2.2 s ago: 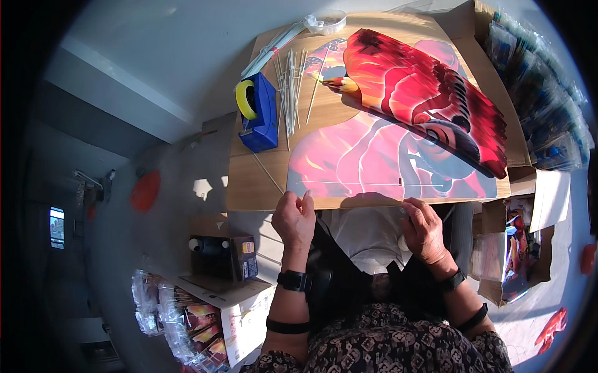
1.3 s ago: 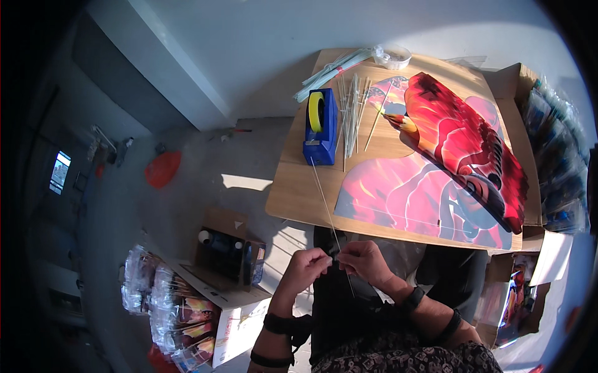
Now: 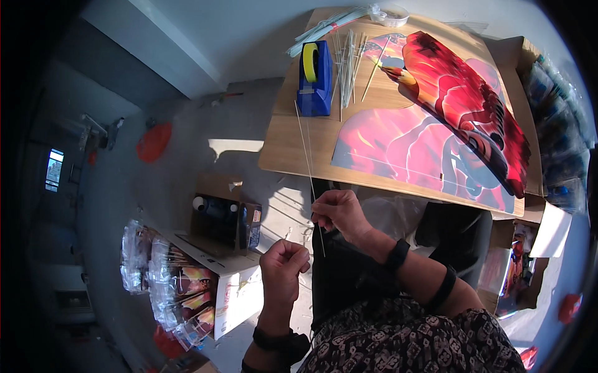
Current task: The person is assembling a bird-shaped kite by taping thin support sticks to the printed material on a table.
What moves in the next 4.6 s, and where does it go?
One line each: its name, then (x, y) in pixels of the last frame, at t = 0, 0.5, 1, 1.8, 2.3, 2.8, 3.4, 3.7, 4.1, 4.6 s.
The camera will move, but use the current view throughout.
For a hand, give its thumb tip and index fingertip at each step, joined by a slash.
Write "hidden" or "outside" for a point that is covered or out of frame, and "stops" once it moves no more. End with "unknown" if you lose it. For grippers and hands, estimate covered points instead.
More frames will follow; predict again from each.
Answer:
thin bamboo stick: (310, 179) (310, 152) (309, 141) stops
long strip of clear tape: (306, 173) (306, 173) (308, 171) (307, 181) (328, 181) (423, 197) (416, 176) (419, 176) (417, 174) (414, 173)
left hand: (304, 250)/(301, 253) (311, 259)/(308, 258) (314, 264)/(311, 259) (301, 274)/(298, 272) (292, 258)/(292, 256) (333, 197)/(331, 197) (330, 153)/(330, 153) (337, 151)/(337, 151) (337, 151)/(335, 152) (331, 151)/(330, 152)
right hand: (314, 206)/(315, 213) (313, 157)/(316, 160) (322, 107)/(320, 115) (314, 101)/(319, 108) (372, 109)/(382, 113) (499, 193)/(501, 195) (477, 192)/(477, 195) (478, 193)/(480, 198) (474, 193)/(477, 198) (470, 193)/(475, 199)

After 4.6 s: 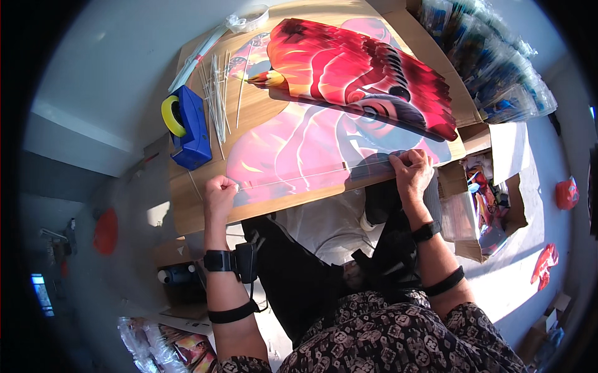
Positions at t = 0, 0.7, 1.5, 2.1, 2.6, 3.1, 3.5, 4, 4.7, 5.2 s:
short piece of clear tape: hidden hidden hidden hidden hidden (183, 147) (182, 155) (195, 157) (177, 154) (223, 172)
left hand: (234, 187)/(233, 187) (237, 185)/(237, 186) (237, 190)/(231, 187) (306, 203)/(285, 175) (209, 181)/(194, 173) (181, 143)/(182, 143) (177, 156)/(175, 157) (198, 163)/(198, 166) (177, 152)/(169, 149) (218, 172)/(215, 176)
right hand: (392, 160)/(401, 163) (395, 159)/(403, 161) (397, 158)/(408, 162) (367, 197)/(372, 157) (385, 172)/(384, 156) (334, 174)/(341, 165) stops

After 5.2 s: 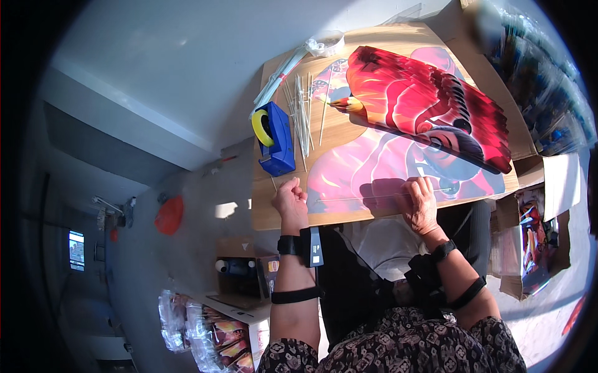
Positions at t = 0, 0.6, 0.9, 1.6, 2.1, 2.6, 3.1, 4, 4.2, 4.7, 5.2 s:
short piece of clear tape: (299, 182) (407, 190) (412, 189) (410, 190) (401, 191) (400, 192) (399, 192) (401, 192) (401, 191) (400, 190) (396, 188)
left hand: (295, 181)/(291, 184) (395, 184)/(391, 179) (399, 180)/(399, 178) (407, 181)/(400, 172) (381, 178)/(394, 192) (380, 181)/(396, 194) (385, 182)/(398, 195) (394, 201)/(397, 192) (396, 194)/(397, 185) (395, 181)/(393, 178) (391, 180)/(388, 174)
right hand: (400, 194)/(406, 187) (422, 223)/(430, 192) (425, 224)/(430, 192) (424, 219)/(420, 194) (425, 216)/(420, 188) (425, 220)/(417, 192) (423, 220)/(409, 196) stops

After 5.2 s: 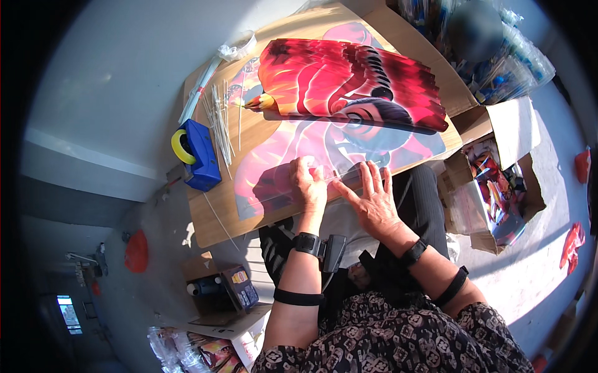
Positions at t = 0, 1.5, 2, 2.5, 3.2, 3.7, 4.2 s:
printed bird kite sheet: (327, 153) (322, 155) (326, 153) (323, 149) (339, 86) (338, 83) (343, 84)
thin white support stick with black connector: (327, 177) (293, 189) (291, 177) (277, 168) hidden hidden hidden
long strip of clear tape: hidden (312, 184) (308, 175) (303, 166) hidden hidden hidden
left hand: (319, 168)/(314, 162) (240, 200)/(237, 194) (240, 191)/(238, 187) (233, 181)/(235, 181) (240, 144)/(237, 147) (231, 151)/(227, 153) (253, 203)/(256, 197)
right hand: (360, 200)/(340, 178) (326, 174)/(324, 166) (324, 173)/(322, 164) (347, 170)/(340, 143) (393, 103)/(403, 110) (392, 95)/(402, 100) (364, 149)/(364, 131)

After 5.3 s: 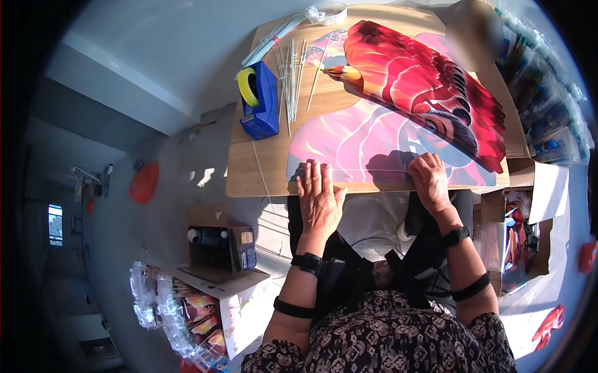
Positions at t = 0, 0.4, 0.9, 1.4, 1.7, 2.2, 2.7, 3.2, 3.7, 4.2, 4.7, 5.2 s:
thin bamboo stick: (261, 171) (261, 171) (261, 171) (261, 171) (261, 171) (261, 171) (261, 171) (261, 172) (278, 195) (277, 196) (270, 203) (263, 202)
long strip of clear tape: hidden hidden hidden hidden hidden hidden hidden hidden hidden (257, 111) (246, 114) (259, 195)
left hand: (341, 190)/(326, 164) (343, 190)/(327, 163) (341, 190)/(324, 164) (340, 190)/(323, 164) (339, 190)/(323, 164) (335, 191)/(322, 164) (334, 190)/(314, 163) (273, 197)/(274, 209) (301, 243)/(301, 251) (252, 115)/(253, 117) (246, 112)/(245, 118) (272, 261)/(272, 264)
right hand: (411, 173)/(413, 169) (412, 171)/(414, 168) (409, 171)/(411, 167) (407, 170)/(409, 169) (407, 172)/(408, 168) (404, 176)/(405, 169) (406, 175)/(407, 166) (355, 195)/(356, 190) (291, 220)/(294, 225) (288, 218)/(290, 223) (281, 221)/(284, 227) (280, 221)/(282, 227)

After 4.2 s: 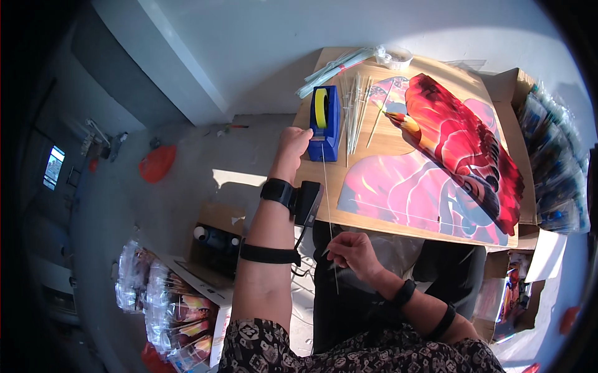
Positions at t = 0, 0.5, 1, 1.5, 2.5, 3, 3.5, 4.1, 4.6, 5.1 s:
thin bamboo stick: (330, 222) (323, 228) (316, 226) (315, 200) (313, 189) stops
long strip of clear tape: (317, 133) (313, 134) (315, 217) (316, 220) (320, 217) (314, 226) (311, 228) (400, 240) (411, 225) (408, 215)
left hand: (312, 135)/(310, 138) (314, 132)/(310, 137) (313, 285)/(312, 287) (316, 292)/(314, 293) (321, 290)/(319, 291) (302, 302)/(300, 303) (304, 303)/(302, 303) (321, 263)/(322, 260) (332, 205)/(330, 207) (336, 193)/(336, 193)
right hand: (329, 245)/(330, 250) (322, 247)/(324, 253) (319, 246)/(320, 252) (318, 198)/(319, 200) (325, 139)/(327, 144) (324, 151)/(324, 157) (318, 154)/(323, 158) (472, 204)/(476, 207) (474, 229)/(475, 232) (466, 226)/(469, 230)

